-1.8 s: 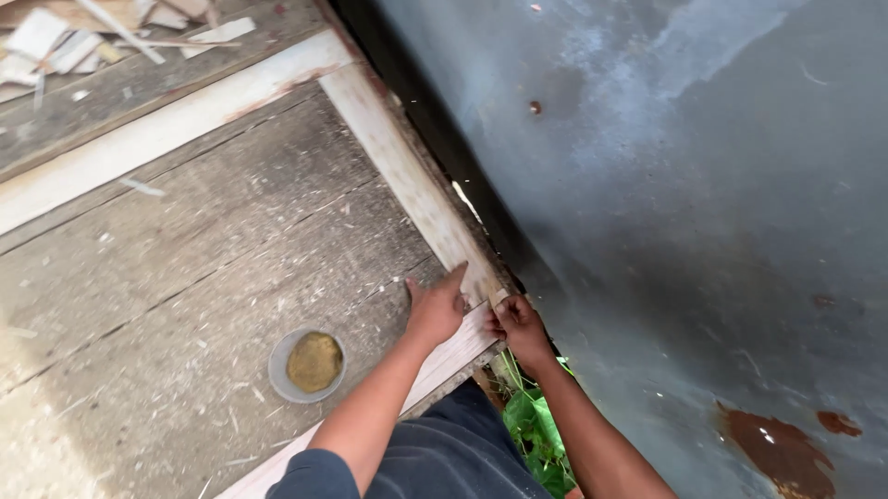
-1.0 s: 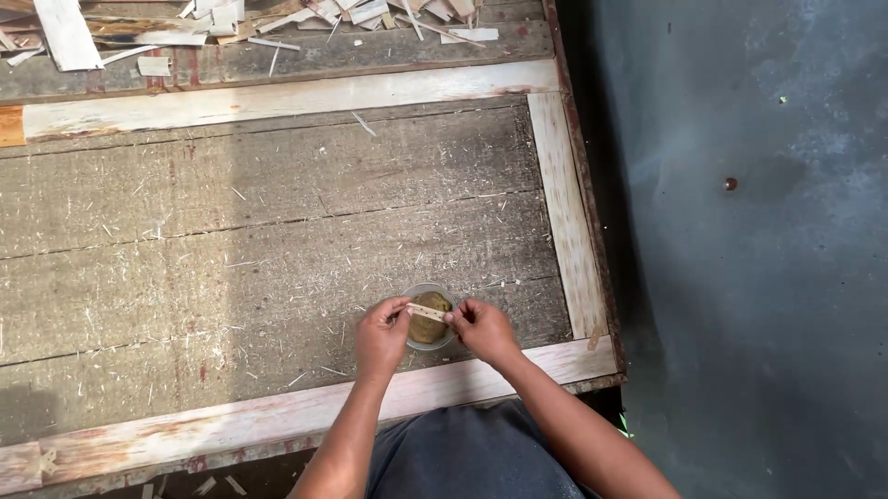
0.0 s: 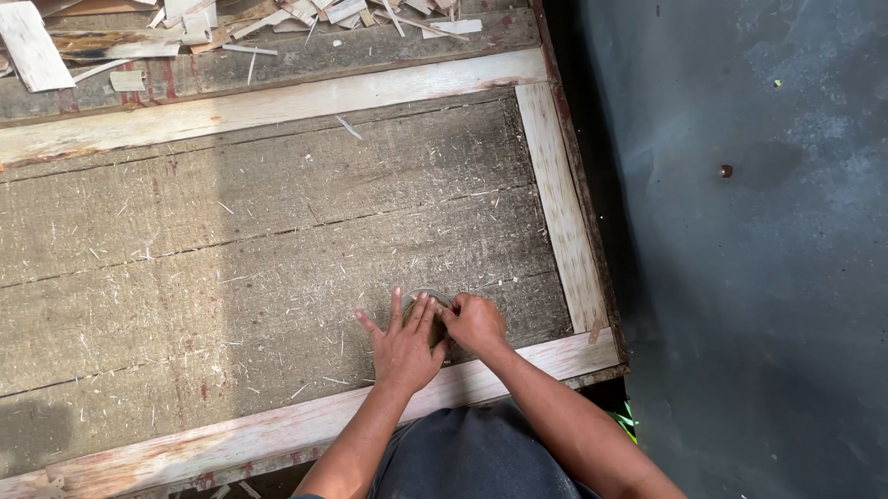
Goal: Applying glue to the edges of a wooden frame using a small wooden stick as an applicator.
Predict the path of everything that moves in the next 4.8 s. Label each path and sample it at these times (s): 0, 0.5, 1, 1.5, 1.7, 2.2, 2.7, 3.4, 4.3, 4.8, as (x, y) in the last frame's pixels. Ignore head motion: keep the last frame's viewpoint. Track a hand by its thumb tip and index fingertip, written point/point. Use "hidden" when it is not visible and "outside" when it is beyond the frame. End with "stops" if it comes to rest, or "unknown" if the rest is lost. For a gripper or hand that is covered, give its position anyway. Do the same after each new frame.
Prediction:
small flat wooden stick: (440, 308) (477, 332) (600, 340) (608, 344) (615, 347) (616, 346) (606, 361) hidden (625, 344) (519, 322)
left hand: (449, 341)/(433, 301) (452, 340)/(435, 302) (543, 370)/(553, 331) (597, 393)/(607, 341) (606, 395)/(615, 341) (622, 391)/(619, 336) (601, 404)/(611, 340) (608, 402)/(615, 339) (579, 351)/(576, 319) (515, 309)/(514, 304)
right hand: (443, 312)/(451, 319) (499, 343)/(504, 348) (624, 352)/(617, 350) (625, 349)/(625, 352) (625, 349)/(625, 353) (623, 350)/(626, 353) (613, 354)/(612, 355) (626, 363)/(624, 365) (627, 341)/(644, 342) (526, 328)/(523, 325)

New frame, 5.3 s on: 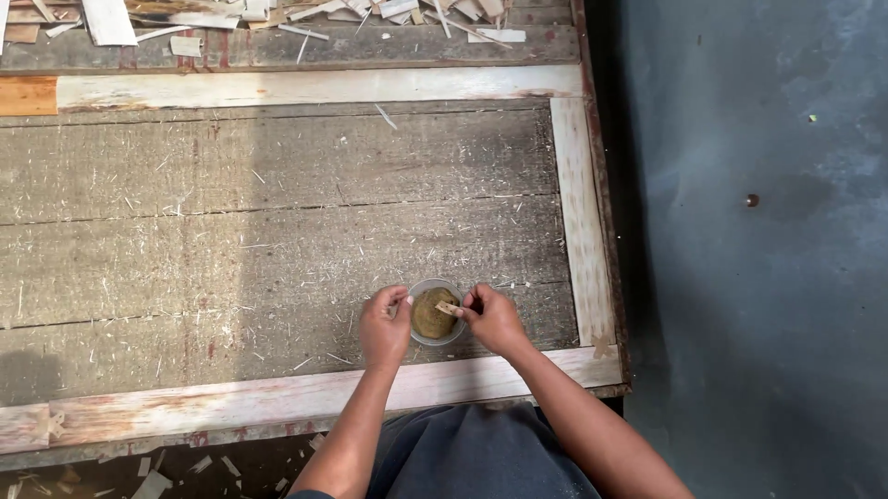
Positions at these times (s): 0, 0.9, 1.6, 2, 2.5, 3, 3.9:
small flat wooden stick: (448, 308) (436, 296) (434, 298) (436, 298) (427, 300) (443, 288) (578, 112)
left hand: (410, 301)/(406, 292) (433, 300)/(427, 295) (423, 304)/(422, 304) (428, 300)/(426, 299) (413, 306)/(411, 307) (427, 293)/(423, 293) (562, 127)/(564, 97)
right hand: (457, 311)/(465, 307) (445, 296)/(457, 298) (440, 300)/(460, 300) (440, 300)/(459, 299) (440, 298)/(457, 302) (466, 275)/(463, 272) (591, 104)/(591, 106)

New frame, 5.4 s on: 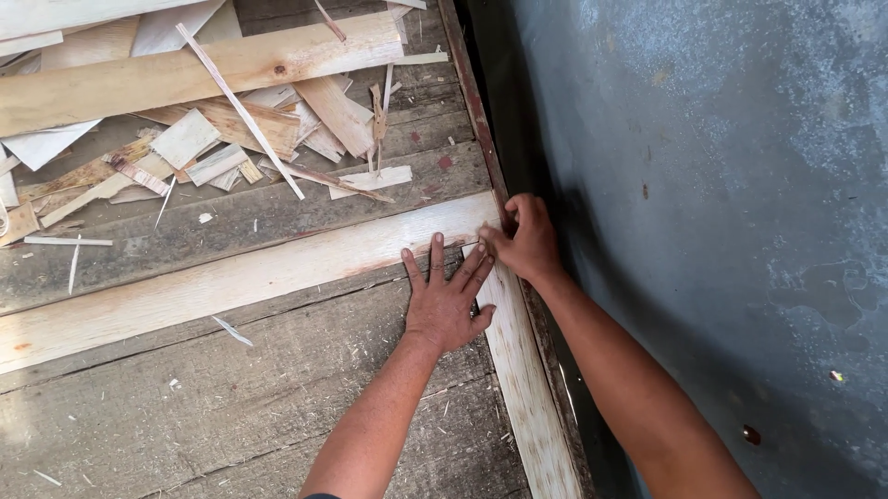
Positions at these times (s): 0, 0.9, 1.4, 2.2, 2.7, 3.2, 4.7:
left hand: (489, 308)/(491, 256) (496, 304)/(495, 273) (500, 307)/(495, 278) (495, 307)/(483, 267) (495, 308)/(485, 267) (498, 309)/(486, 270) outside
right hand: (483, 230)/(510, 208) (478, 240)/(511, 205) (477, 250)/(511, 208) (493, 215)/(508, 226) (475, 235)/(506, 233) (491, 262)/(526, 226) outside

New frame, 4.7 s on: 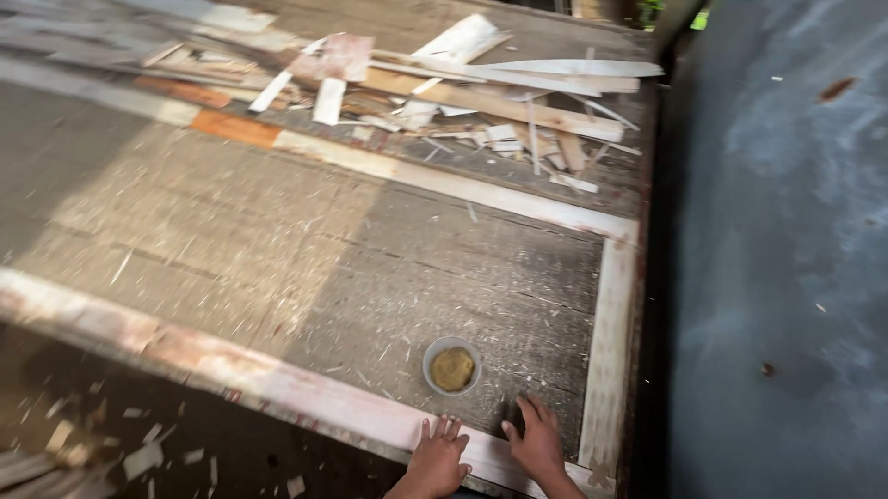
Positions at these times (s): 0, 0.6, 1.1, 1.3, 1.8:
small plastic cup of yellow glue: (452, 366) (443, 359) (339, 350) (302, 348) (206, 304)
left hand: (468, 469)/(465, 443) (408, 450)/(402, 425) (239, 446)/(246, 428) (203, 456)/(209, 438) (85, 426)/(98, 412)
right hand: (506, 423)/(519, 399) (455, 375)/(462, 367) (341, 368)/(355, 361) (301, 365)/(317, 357) (201, 315)/(223, 308)

